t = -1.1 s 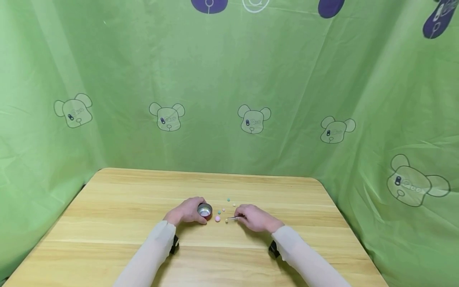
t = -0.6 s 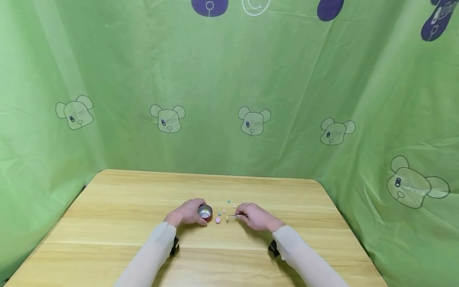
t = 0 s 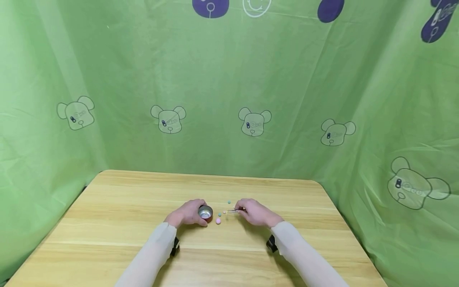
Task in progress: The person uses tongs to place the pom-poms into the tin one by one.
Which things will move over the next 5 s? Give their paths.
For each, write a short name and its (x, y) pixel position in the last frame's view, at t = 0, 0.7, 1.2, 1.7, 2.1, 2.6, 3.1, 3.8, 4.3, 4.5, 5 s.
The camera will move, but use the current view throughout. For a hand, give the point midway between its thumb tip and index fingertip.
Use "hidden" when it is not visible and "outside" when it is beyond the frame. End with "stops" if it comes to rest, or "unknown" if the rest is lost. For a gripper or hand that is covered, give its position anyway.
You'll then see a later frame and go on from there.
metal tongs: (235, 210) (228, 207) (221, 206) (215, 208) (215, 209) (214, 209) (215, 209) (228, 205) (241, 202) (242, 203) (243, 206)
small yellow pom-pom: (226, 212) (219, 209) (212, 207) (206, 211) stops
right hand: (248, 211) (240, 207) (232, 205) (228, 207) (228, 208) (228, 208) (229, 208) (240, 205) (252, 203) stops

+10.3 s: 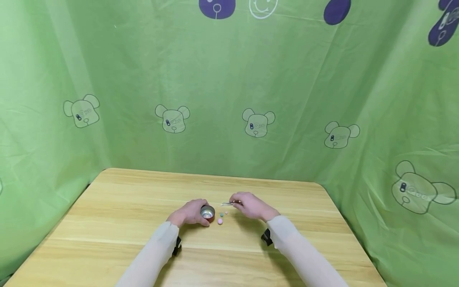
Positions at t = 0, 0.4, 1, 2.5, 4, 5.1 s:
metal tongs: (231, 203) (228, 204) (222, 206) (218, 208) (229, 218) (229, 217)
small pale yellow pom-pom: (222, 205) (219, 206) (214, 207) (208, 213) hidden hidden
right hand: (243, 203) (239, 205) (235, 206) (230, 208) (243, 217) (242, 217)

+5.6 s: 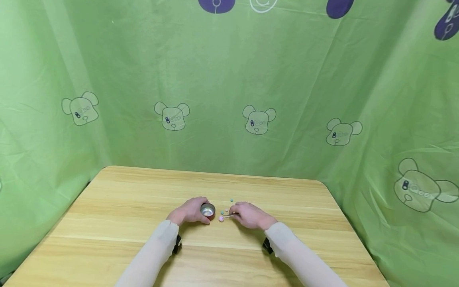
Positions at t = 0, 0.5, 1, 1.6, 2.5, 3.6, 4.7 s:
metal tongs: (229, 216) (229, 216) (230, 214) (231, 213) (230, 208) (224, 203) (220, 207)
large pink pom-pom: (222, 218) (221, 219) (222, 218) (222, 217) (222, 210) (215, 205) (212, 211)
right hand: (242, 215) (242, 215) (242, 214) (243, 213) (243, 207) (237, 202) (233, 207)

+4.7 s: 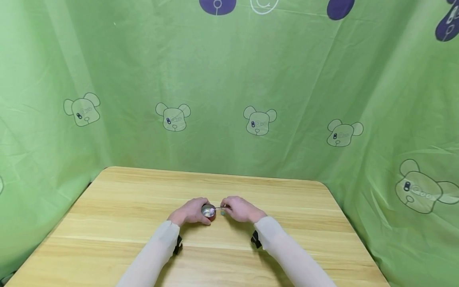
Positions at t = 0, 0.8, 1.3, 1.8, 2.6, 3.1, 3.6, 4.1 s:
metal tongs: (221, 208) (224, 206) (232, 206) (232, 210) stops
right hand: (233, 208) (237, 207) (244, 206) (245, 210) stops

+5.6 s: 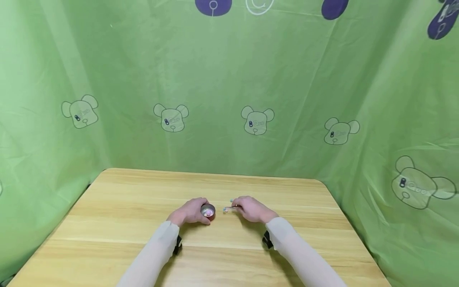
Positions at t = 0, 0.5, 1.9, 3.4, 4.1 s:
metal tongs: (232, 207) (231, 207) (228, 203) (218, 204) (241, 200)
small green pom-pom: (224, 210) (223, 210) (220, 205) (208, 208) hidden
right hand: (245, 207) (243, 207) (241, 203) (231, 203) (254, 200)

